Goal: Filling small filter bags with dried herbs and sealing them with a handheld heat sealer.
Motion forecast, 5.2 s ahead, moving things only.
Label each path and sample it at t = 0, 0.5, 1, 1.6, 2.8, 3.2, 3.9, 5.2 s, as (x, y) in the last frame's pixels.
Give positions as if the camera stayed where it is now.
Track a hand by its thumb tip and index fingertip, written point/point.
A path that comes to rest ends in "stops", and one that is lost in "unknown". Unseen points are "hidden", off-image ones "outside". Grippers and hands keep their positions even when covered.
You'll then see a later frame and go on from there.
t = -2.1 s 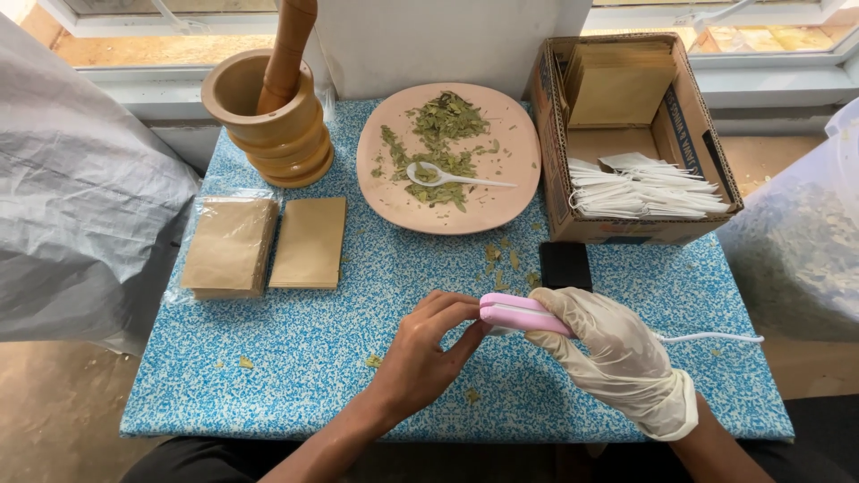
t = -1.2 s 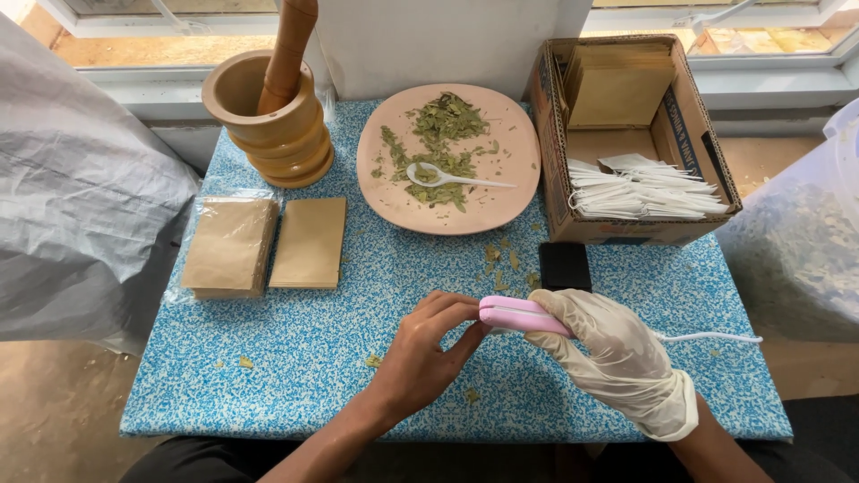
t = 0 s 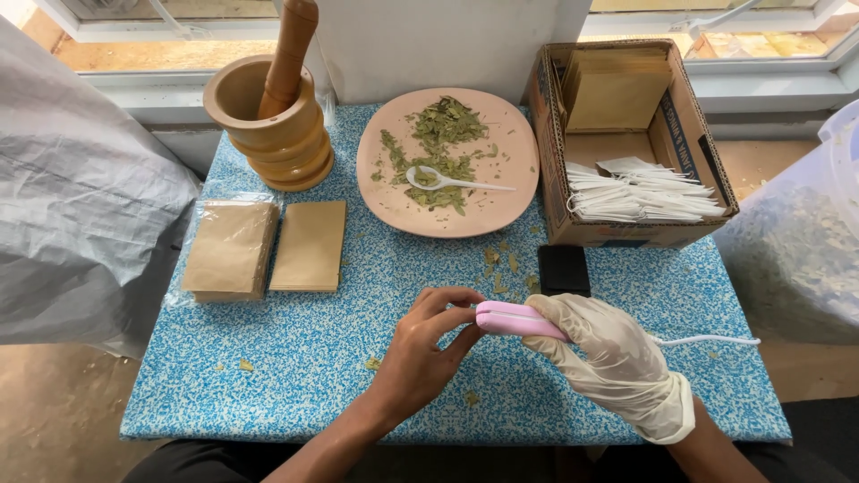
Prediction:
pink handheld heat sealer: (544, 323) (544, 322) (550, 327) (662, 299) (666, 302) (668, 307) (688, 312) (688, 312)
small white filter bag: hidden hidden (504, 323) (484, 304) (479, 301) (478, 300) (470, 300) (362, 310)
left hand: (486, 330)/(488, 312) (490, 334)/(492, 316) (488, 334)/(495, 319) (466, 316)/(469, 304) (463, 315)/(465, 301) (461, 314)/(463, 301) (452, 313)/(457, 302) (360, 321)/(364, 313)
right hand: (532, 336)/(535, 300) (530, 335)/(534, 299) (536, 345)/(539, 303) (639, 311)/(660, 261) (631, 312)/(667, 270) (636, 320)/(669, 283) (550, 313)/(564, 255) (355, 317)/(367, 312)

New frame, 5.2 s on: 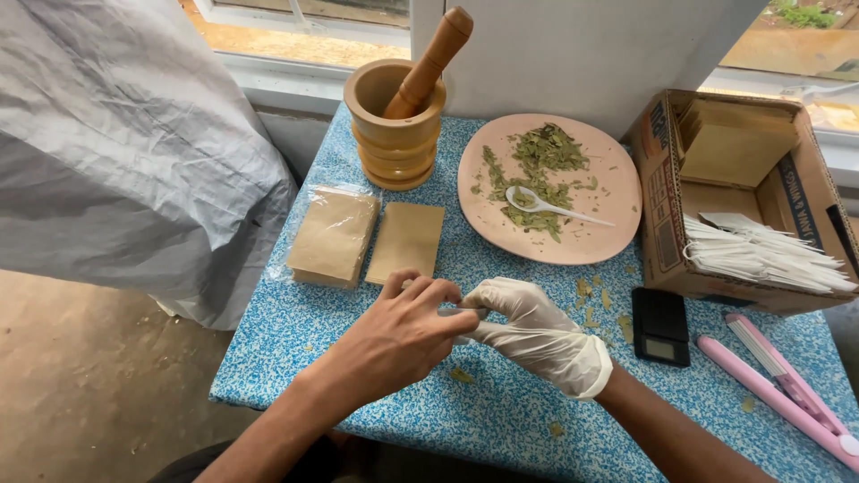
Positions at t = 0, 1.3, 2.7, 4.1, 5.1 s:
small white filter bag: (463, 322) (379, 264) (487, 253) (575, 310) (571, 316)
brown kraft paper sachet: (407, 243) (407, 243) (567, 261) (601, 313) (606, 326)
left hand: (461, 333)/(469, 326) (380, 275)/(376, 283) (497, 274)/(494, 273) (602, 337)/(593, 328) (601, 342)/(589, 329)
right hand: (453, 328)/(464, 324) (417, 235)/(431, 196) (589, 265)/(593, 260) (595, 357)/(601, 317) (604, 349)/(592, 318)

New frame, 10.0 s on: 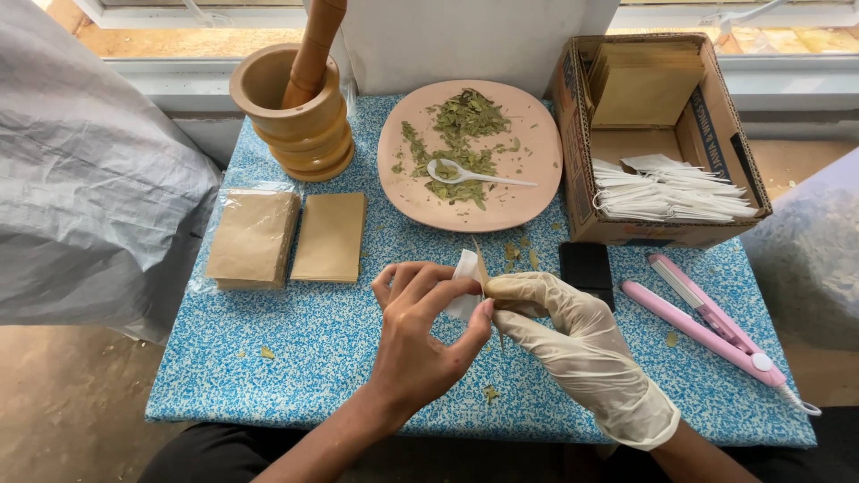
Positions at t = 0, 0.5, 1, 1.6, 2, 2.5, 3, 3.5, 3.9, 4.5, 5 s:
small white filter bag: (464, 282) (464, 281) (471, 278) (467, 276) (469, 275) (455, 267) (454, 256) (458, 248) stops
brown kraft paper sachet: (485, 284) (486, 286) (490, 285) (488, 283) (489, 281) (490, 287) (492, 289) (491, 287) (490, 291) (491, 297) (499, 308)
left hand: (490, 308)/(482, 293) (491, 307)/(481, 292) (502, 312)/(491, 289) (498, 310)/(486, 285) (496, 309)/(487, 285) (481, 294)/(472, 269) (476, 289)/(469, 281) (487, 291)/(471, 277) (485, 293)/(470, 279) (489, 294)/(471, 277) (494, 299)/(470, 277)
right hand: (495, 316)/(488, 289) (498, 315)/(488, 286) (506, 308)/(494, 280) (503, 322)/(496, 281) (503, 318)/(494, 278) (523, 301)/(511, 277) (520, 296)/(518, 274) (520, 299)/(519, 276) (515, 301)/(515, 282) (504, 310)/(502, 289) (516, 302)/(501, 293)

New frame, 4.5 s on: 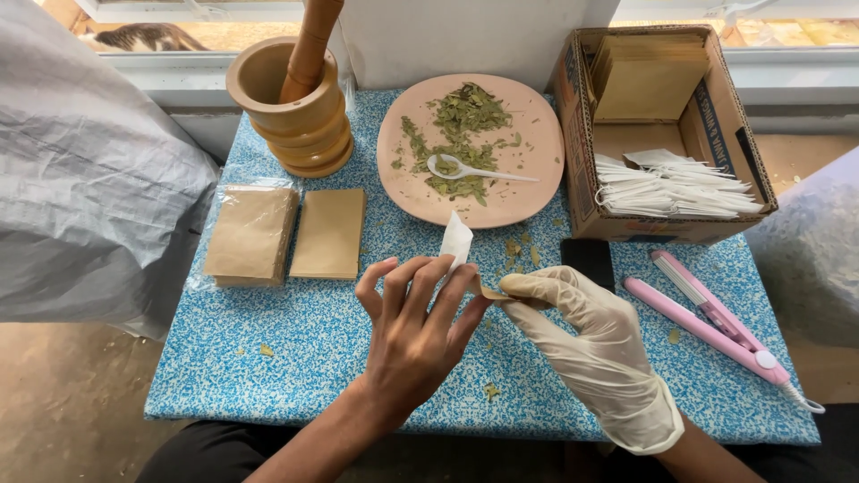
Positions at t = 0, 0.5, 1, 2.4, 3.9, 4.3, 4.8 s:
small white filter bag: (455, 243) (456, 242) (462, 244) (476, 272) (476, 269) (474, 266) (471, 282)
brown kraft paper sachet: (491, 294) (499, 305) (499, 311) (495, 276) (486, 261) (478, 255) (463, 250)
left hand: (489, 291)/(471, 273) (495, 296)/(470, 274) (498, 303)/(476, 273) (500, 311)/(492, 286) (492, 307)/(491, 287) (494, 306)/(488, 287) (493, 311)/(495, 296)

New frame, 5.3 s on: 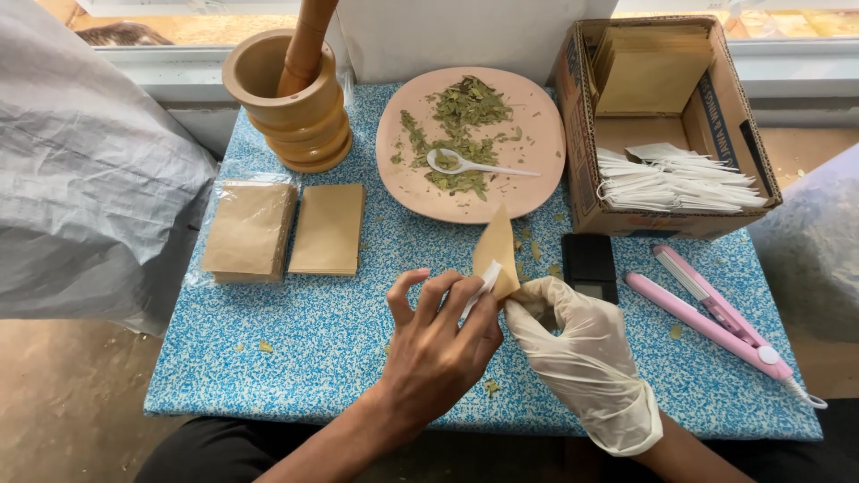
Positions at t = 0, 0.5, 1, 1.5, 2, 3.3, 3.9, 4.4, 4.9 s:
small white filter bag: (483, 284) (481, 278) (472, 270) (472, 270) (478, 276) (459, 248) (477, 240) (492, 247) (491, 249)
brown kraft paper sachet: (497, 255) (492, 252) (484, 251) (475, 251) (482, 256) (511, 252) (505, 295) stops
left hand: (494, 309)/(490, 296) (491, 302)/(487, 286) (483, 296)/(479, 288) (478, 297)/(479, 284) (489, 302)/(486, 291) (489, 300)/(466, 258) (507, 337)/(475, 247) (500, 341)/(481, 251) (495, 341)/(480, 253)
right hand: (510, 306)/(508, 302) (489, 296)/(538, 332) (499, 293)/(510, 297) (501, 310)/(488, 285) (497, 303)/(501, 291) (503, 296)/(524, 268) (546, 276)/(528, 268) (535, 298)/(531, 275) (544, 291)/(537, 274)

